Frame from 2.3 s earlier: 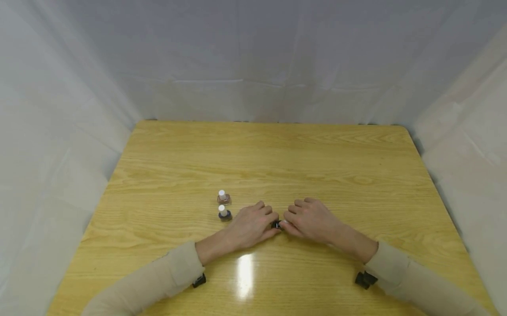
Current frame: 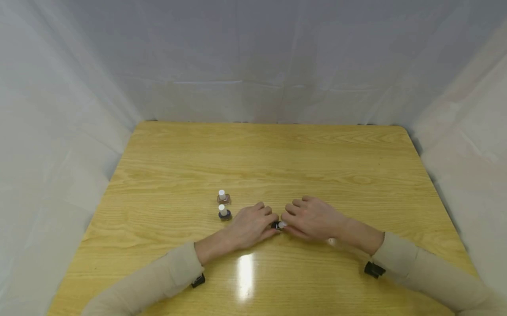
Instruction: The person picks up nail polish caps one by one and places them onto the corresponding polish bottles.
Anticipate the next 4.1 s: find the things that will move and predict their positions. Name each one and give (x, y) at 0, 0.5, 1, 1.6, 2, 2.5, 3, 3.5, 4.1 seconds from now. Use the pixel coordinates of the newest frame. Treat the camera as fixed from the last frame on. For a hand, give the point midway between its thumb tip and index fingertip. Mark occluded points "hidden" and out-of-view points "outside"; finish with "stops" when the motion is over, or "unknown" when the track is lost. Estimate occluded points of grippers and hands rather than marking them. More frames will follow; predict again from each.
black nail polish bottle: (276, 226) (275, 225) (275, 224) (273, 218) (270, 212) (260, 200) (249, 188) (235, 175) (225, 173)
white nail polish cap with brush: (282, 225) (282, 224) (283, 223) (280, 216) (276, 210) (266, 197) (253, 185) (237, 171) (225, 169)
left hand: (270, 225) (270, 225) (270, 225) (266, 218) (261, 211) (252, 200) (242, 188) (228, 175) (218, 174)
right hand: (280, 223) (280, 222) (280, 223) (274, 217) (271, 210) (260, 199) (249, 187) (235, 175) (224, 174)

